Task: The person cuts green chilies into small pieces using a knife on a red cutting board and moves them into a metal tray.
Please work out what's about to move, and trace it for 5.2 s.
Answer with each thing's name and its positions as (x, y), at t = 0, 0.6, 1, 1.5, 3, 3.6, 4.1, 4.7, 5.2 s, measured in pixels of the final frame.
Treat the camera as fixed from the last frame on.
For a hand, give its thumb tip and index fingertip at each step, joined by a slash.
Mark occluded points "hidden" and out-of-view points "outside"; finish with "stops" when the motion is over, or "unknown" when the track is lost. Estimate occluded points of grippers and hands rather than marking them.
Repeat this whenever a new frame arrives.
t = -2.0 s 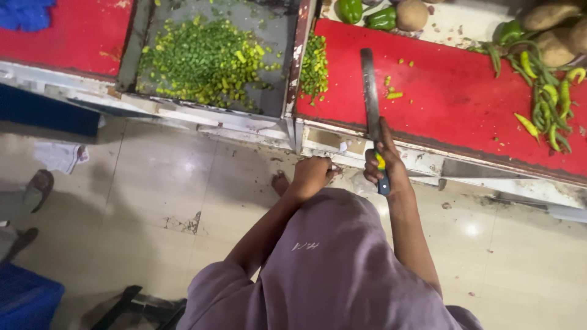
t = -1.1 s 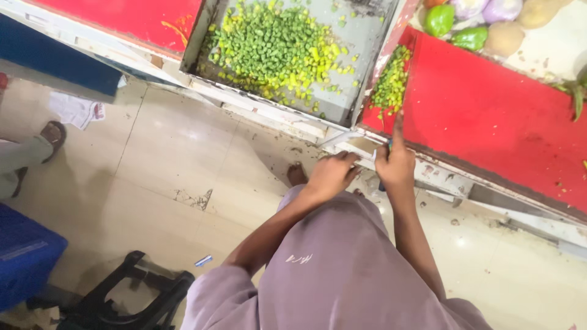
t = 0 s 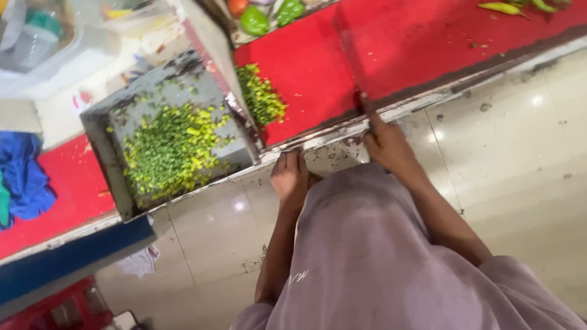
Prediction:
long kitchen knife: (358, 81) (490, 75) (584, 53) (407, 65) (379, 78) (375, 92) (372, 86) (364, 77) (363, 71)
yellow-green chili: (501, 8) (501, 8) (476, 31) (365, 69) (368, 70) (360, 73) (359, 69) (360, 77) (355, 72)
left hand: (302, 152)/(298, 147) (428, 100)/(417, 99) (464, 41)/(463, 23) (355, 81)/(338, 65) (364, 72)/(368, 69) (358, 75)/(360, 71) (356, 77)/(358, 72) (353, 79)/(354, 76) (351, 78)/(351, 75)
right hand: (367, 137)/(364, 95) (471, 125)/(489, 81) (537, 115)/(580, 75) (420, 114)/(421, 75) (391, 123)/(387, 83) (390, 136)/(383, 98) (388, 132)/(379, 92) (379, 115)/(371, 76) (377, 112)/(369, 74)

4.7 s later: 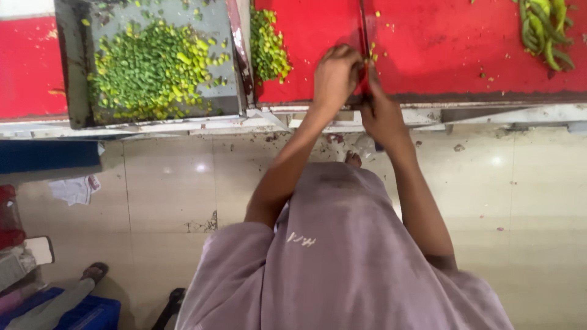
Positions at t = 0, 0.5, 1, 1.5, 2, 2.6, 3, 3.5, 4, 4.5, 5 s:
long kitchen knife: (368, 62) (368, 55) (367, 51) (362, 50) (355, 60) (354, 64) (303, 71) (472, 71) (493, 78) (476, 88) (488, 50)
thin green chili: hidden hidden hidden hidden hidden hidden hidden hidden hidden outside (354, 26)
small batch of yellow-green chili slices: (373, 54) (373, 54) (373, 54) (373, 54) (373, 54) (345, 45) (288, 56) hidden hidden hidden hidden
left hand: (356, 61)/(357, 58) (355, 60)/(355, 56) (350, 58)/(355, 52) (344, 60)/(350, 49) (350, 70)/(349, 65) (306, 154)/(301, 139) (286, 157)/(290, 145) (365, 151)/(377, 141) (584, 27)/outside (585, 32)/outside (357, 51)/(350, 26)
right hand: (369, 109)/(374, 64) (368, 104)/(374, 61) (370, 104)/(376, 58) (362, 99)/(367, 52) (358, 116)/(363, 71) (355, 114)/(359, 69) (310, 119)/(307, 76) (448, 122)/(477, 75) (466, 125)/(496, 82) (462, 134)/(481, 89) (471, 113)/(491, 63)

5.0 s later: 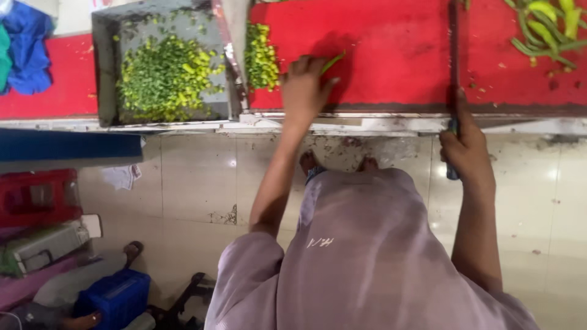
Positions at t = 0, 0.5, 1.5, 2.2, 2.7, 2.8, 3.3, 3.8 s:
long kitchen knife: (454, 82) (356, 92) (349, 115) (338, 96) (336, 119) (334, 105) (338, 105) (337, 98)
left hand: (335, 84)/(327, 64) (341, 69)/(337, 60) (332, 77)/(338, 72) (329, 75)/(331, 72) stops
right hand: (443, 138)/(458, 94) (358, 137)/(361, 93) (349, 153)/(353, 115) (339, 133)/(344, 98) (338, 152)/(341, 120) (336, 139)/(339, 106) (343, 139)/(345, 107) (343, 132)/(345, 98)

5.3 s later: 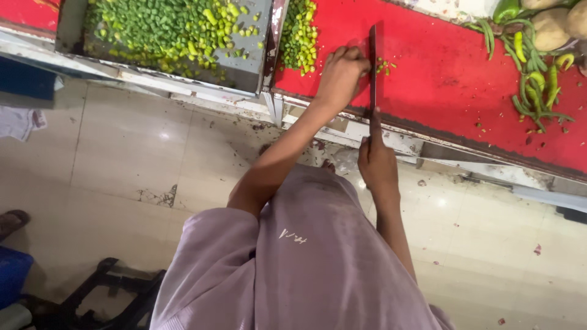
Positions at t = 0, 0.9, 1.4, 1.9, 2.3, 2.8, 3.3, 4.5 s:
long kitchen knife: (373, 99) (374, 96) (369, 103) (366, 91) (374, 78) (335, 84) (337, 74) (485, 143)
small batch of green chili slices: (384, 67) (384, 67) (384, 67) (384, 67) (373, 68) (328, 54) (306, 57) hidden
left hand: (363, 77)/(368, 70) (362, 73)/(366, 68) (355, 75)/(360, 68) (351, 75)/(355, 65) (333, 141)/(331, 140) (285, 163)/(280, 157) (275, 166)/(276, 159) (431, 82)/(437, 74)
right hand: (366, 139)/(380, 107) (366, 129)/(378, 96) (361, 136)/(374, 105) (357, 130)/(370, 98) (368, 109)/(380, 76) (327, 121)/(338, 87) (324, 122)/(342, 93) (464, 182)/(486, 158)

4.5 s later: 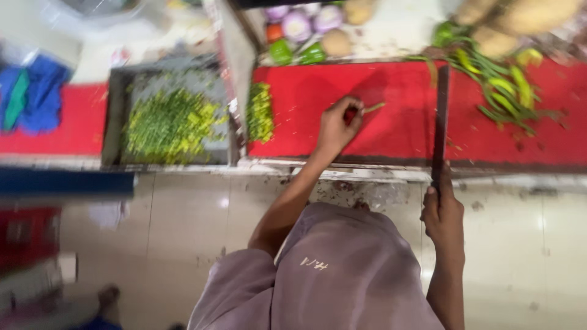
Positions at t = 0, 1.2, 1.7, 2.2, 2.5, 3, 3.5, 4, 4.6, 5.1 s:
long kitchen knife: (439, 147) (330, 152) (337, 157) (385, 166) (375, 192) (382, 171) (388, 173) (318, 179) (332, 153) (321, 145)
thin green chili: (371, 109) (324, 131) (324, 131) (314, 127) (311, 124) (311, 121) (312, 124) (289, 111) (319, 128) (320, 127)
left hand: (365, 108)/(364, 100) (324, 134)/(323, 130) (321, 133)/(321, 131) (312, 130)/(313, 126) (308, 126)/(310, 123) (308, 123)/(308, 120) (311, 125)/(312, 123) (286, 114)/(285, 112) (313, 131)/(315, 129) (309, 131)/(317, 126)
right hand: (433, 191)/(448, 161) (331, 191)/(335, 159) (334, 196)/(343, 164) (375, 208)/(387, 176) (393, 243)/(390, 208) (383, 219)/(386, 187) (385, 220)/(394, 190) (339, 207)/(329, 180) (331, 192)/(342, 162) (321, 185)/(328, 156)

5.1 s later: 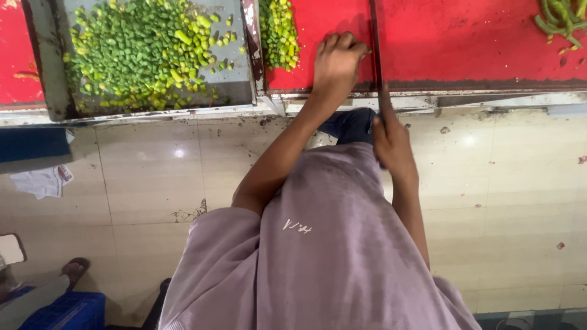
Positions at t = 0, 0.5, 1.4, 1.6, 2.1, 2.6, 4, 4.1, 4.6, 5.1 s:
long kitchen knife: (380, 75) (375, 63) (366, 79) (365, 62) (362, 63) (358, 66) (355, 50) (350, 58) (353, 61) (353, 62)
thin green chili: (369, 52) (366, 52) (358, 56) (355, 53) (357, 51) (355, 52) hidden hidden hidden hidden
left hand: (352, 57)/(364, 51) (355, 58)/(364, 50) (347, 62)/(354, 57) (344, 59)/(354, 51) (345, 60)/(353, 52) (346, 56)/(351, 52) (337, 61)/(343, 53) stops
right hand: (377, 124)/(386, 89) (373, 108)/(382, 72) (361, 125)/(368, 90) (367, 102)/(375, 65) (361, 105)/(371, 67) (358, 105)/(366, 67) (355, 86)/(361, 53) (354, 97)/(358, 66) (357, 99)/(360, 69) (357, 99)/(360, 71)

